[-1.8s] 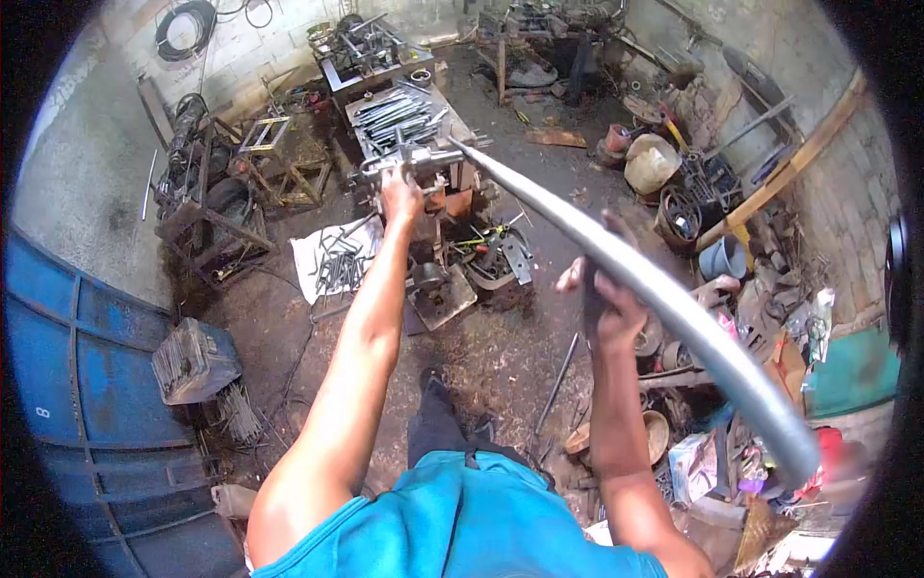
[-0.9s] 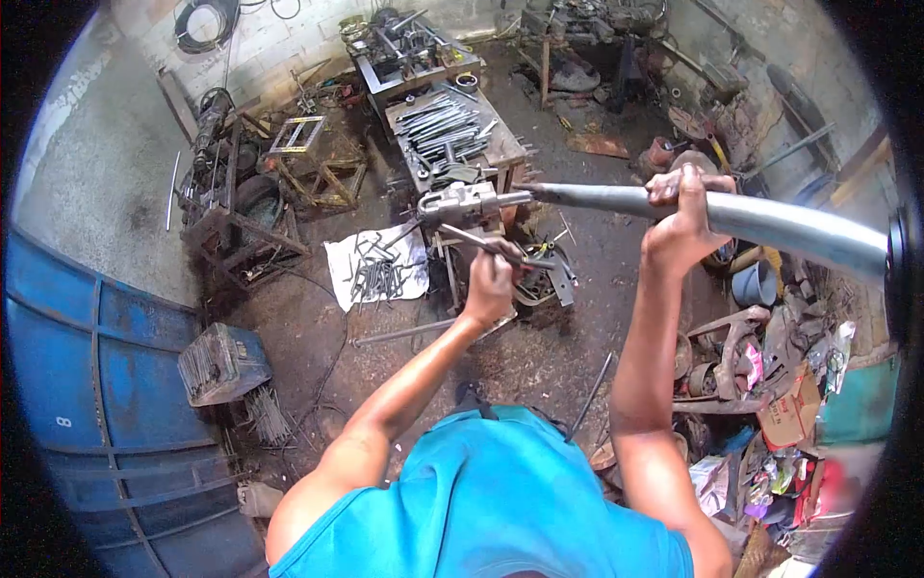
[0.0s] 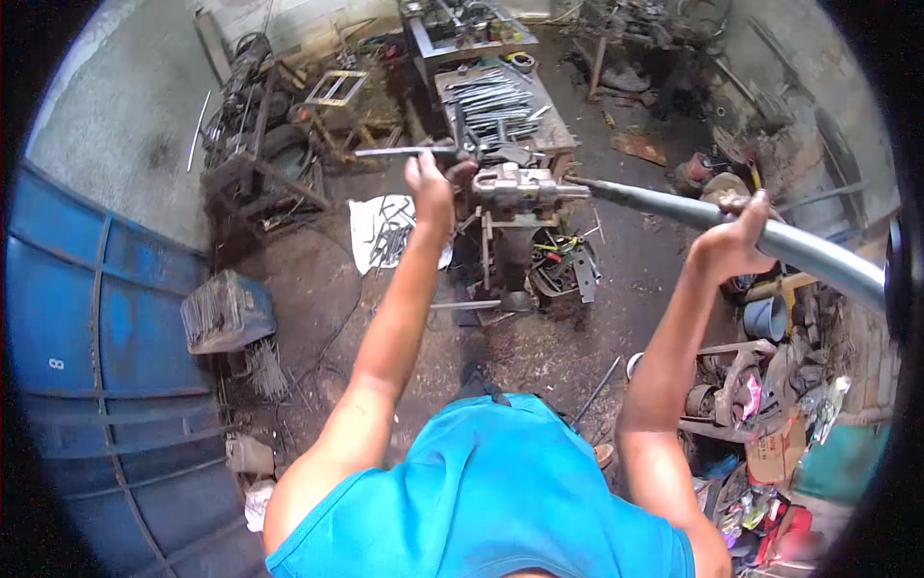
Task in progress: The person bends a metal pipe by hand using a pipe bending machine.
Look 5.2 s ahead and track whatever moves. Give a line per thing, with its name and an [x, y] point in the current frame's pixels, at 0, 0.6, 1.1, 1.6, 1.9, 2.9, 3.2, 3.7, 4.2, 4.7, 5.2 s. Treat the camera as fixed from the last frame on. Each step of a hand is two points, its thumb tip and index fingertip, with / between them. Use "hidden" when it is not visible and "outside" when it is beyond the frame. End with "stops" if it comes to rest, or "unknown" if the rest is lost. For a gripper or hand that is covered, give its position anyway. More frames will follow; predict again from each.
long steel lever pipe: [715, 218] [714, 234] [679, 203] [637, 202] [635, 199] [590, 286] [583, 266] [576, 255] [583, 275] [626, 346] [640, 358]
short steel rod: hidden hidden hidden hidden hidden [507, 79] [489, 101] [519, 185] [481, 258] [495, 306] [520, 316]
left hand: [423, 150]/[440, 145] [447, 157]/[448, 152] [461, 117]/[464, 118] [474, 125]/[473, 120] [476, 129]/[475, 125] [475, 58]/[478, 69] [448, 66]/[459, 78] [471, 126]/[486, 139] [472, 205]/[484, 223] [489, 264]/[502, 267] [492, 275]/[520, 278]
right hand: [761, 192]/[752, 201] [731, 204]/[740, 215] [726, 207]/[735, 216] [734, 212]/[724, 223] [730, 204]/[722, 216] [603, 330]/[596, 322] [588, 304]/[581, 302] [584, 293]/[568, 294] [597, 297]/[580, 310] [636, 382]/[634, 349] [650, 391]/[640, 362]

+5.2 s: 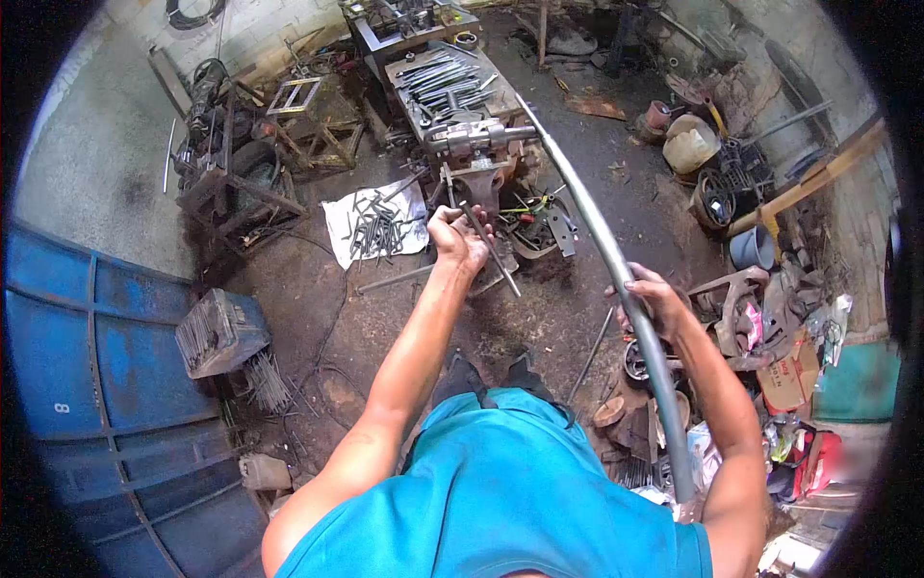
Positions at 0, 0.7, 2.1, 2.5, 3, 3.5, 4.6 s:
long steel lever pipe: [614, 260] [627, 258] [621, 243] [616, 231] [635, 194] [652, 171] [655, 179]
short steel rod: [488, 246] [497, 260] [479, 190] [479, 178] [480, 191] [489, 187] [486, 184]
left hand: [454, 210]/[481, 209] [486, 227]/[496, 225] [484, 193]/[483, 177] [485, 193]/[485, 181] [485, 188]/[484, 180] [490, 182]/[498, 176] [479, 172]/[494, 185]
right hand: [631, 287]/[617, 268] [644, 268]/[617, 276] [625, 267]/[624, 270] [635, 283]/[646, 260] [664, 222]/[661, 193] [676, 187]/[662, 164] [671, 188]/[658, 172]

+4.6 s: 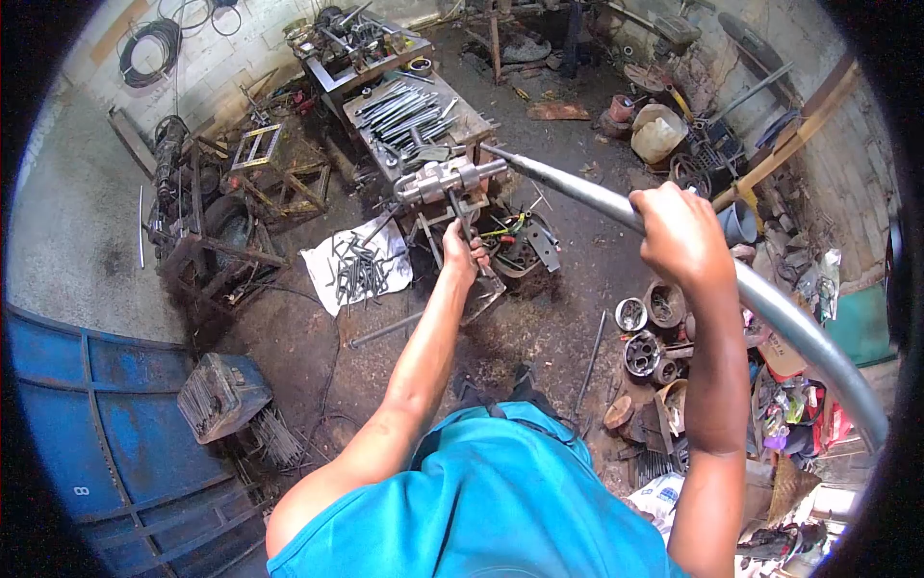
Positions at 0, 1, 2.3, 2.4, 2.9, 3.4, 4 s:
long steel lever pipe: [642, 221] [628, 255] [619, 254] [617, 252] [620, 251] [619, 251] [613, 243]
left hand: [455, 217]/[473, 228] [467, 237]/[478, 240] [430, 226]/[432, 231] [438, 237]/[442, 244] [462, 252]/[468, 256] [468, 251]/[472, 254] [470, 249]/[466, 250]
right hand: [660, 230]/[645, 212] [648, 267]/[634, 237] [636, 273]/[629, 234] [635, 274]/[629, 234] [635, 267]/[629, 231] [634, 265]/[629, 232] [618, 262]/[616, 232]

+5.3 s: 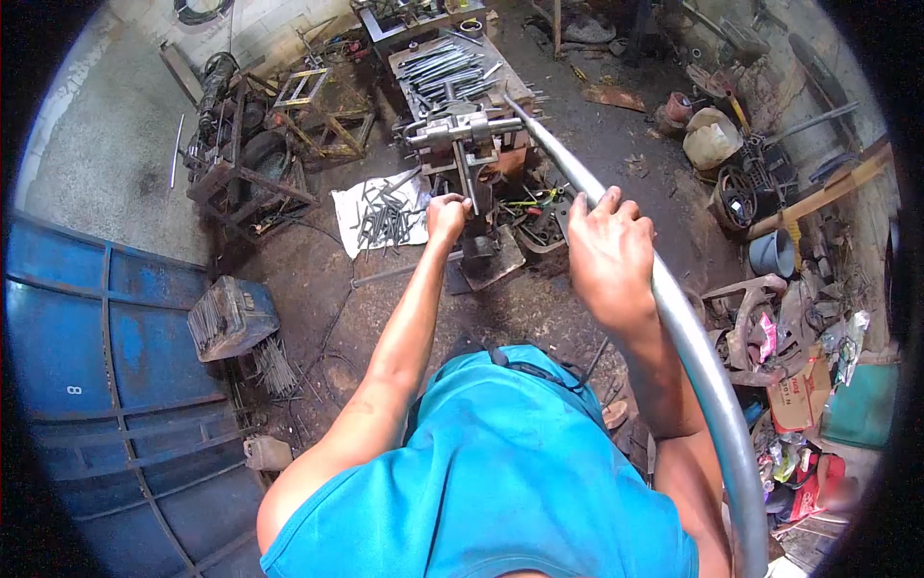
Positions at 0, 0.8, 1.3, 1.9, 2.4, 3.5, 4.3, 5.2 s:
long steel lever pipe: [606, 205] [602, 206] [599, 203] [594, 198] [595, 200] [647, 271] [658, 350] [559, 355]
left hand: [467, 201]/[466, 202] [467, 201]/[465, 202] [468, 202]/[469, 204] [456, 215]/[457, 222] [427, 174]/[419, 175] [425, 169]/[422, 161] [695, 390]/[706, 365] [632, 418]/[643, 398]
right hand: [600, 232]/[597, 201] [596, 226]/[596, 212] [595, 216]/[594, 202] [594, 215]/[590, 196] [592, 216]/[589, 196] [610, 262]/[611, 230] [729, 503]/[740, 496] [651, 508]/[659, 517]

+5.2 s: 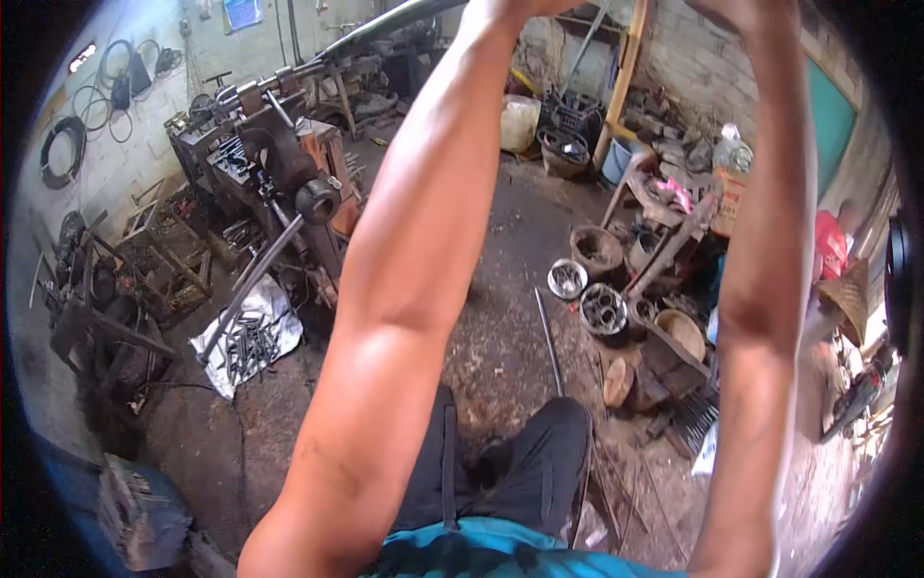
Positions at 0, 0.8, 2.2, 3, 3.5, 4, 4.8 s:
long steel lever pipe: [433, 6] [480, 32] [409, 164] [393, 114] [396, 121] [374, 121] [356, 133]
left hand: outside [567, 79]/[561, 78] [527, 244]/[523, 242] [386, 83]/[337, 85] [379, 87]/[380, 96] [379, 89]/[377, 100] [373, 106]/[378, 109]
right hand: outside [730, 128]/[714, 115] [576, 292]/[578, 288] [458, 176]/[460, 176] [456, 175]/[457, 175] [442, 205]/[452, 209] [427, 219]/[431, 219]

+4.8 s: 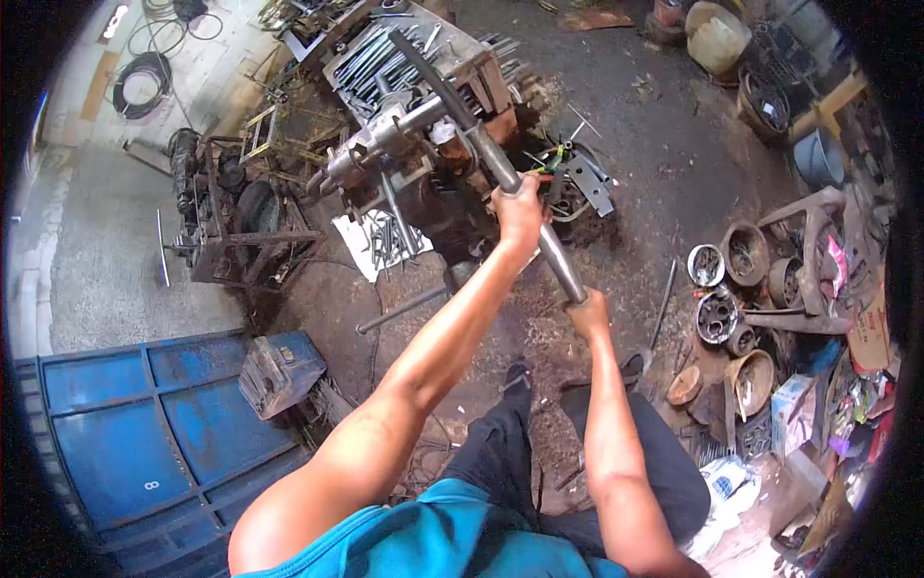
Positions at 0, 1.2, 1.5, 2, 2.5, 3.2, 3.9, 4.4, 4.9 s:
long steel lever pipe: [510, 181] [508, 179] [508, 182] [524, 189] [568, 303] [558, 340] hidden hidden outside
short steel rod: [396, 211] [396, 211] [396, 211] [396, 211] [396, 211] [396, 211] [327, 159] [330, 217] [288, 227]
left hand: [532, 174]/[539, 182] [532, 173]/[530, 185] [533, 171]/[530, 184] [533, 171]/[537, 189] [524, 165]/[537, 185] [425, 233]/[398, 217] [297, 158]/[319, 158] [214, 257]/[245, 267] [229, 255]/[241, 250]
right hand: [568, 304]/[574, 298] [564, 296]/[571, 293] [564, 297]/[571, 292] [565, 313]/[576, 301] [599, 420]/[621, 404] [613, 424]/[650, 376] unknown

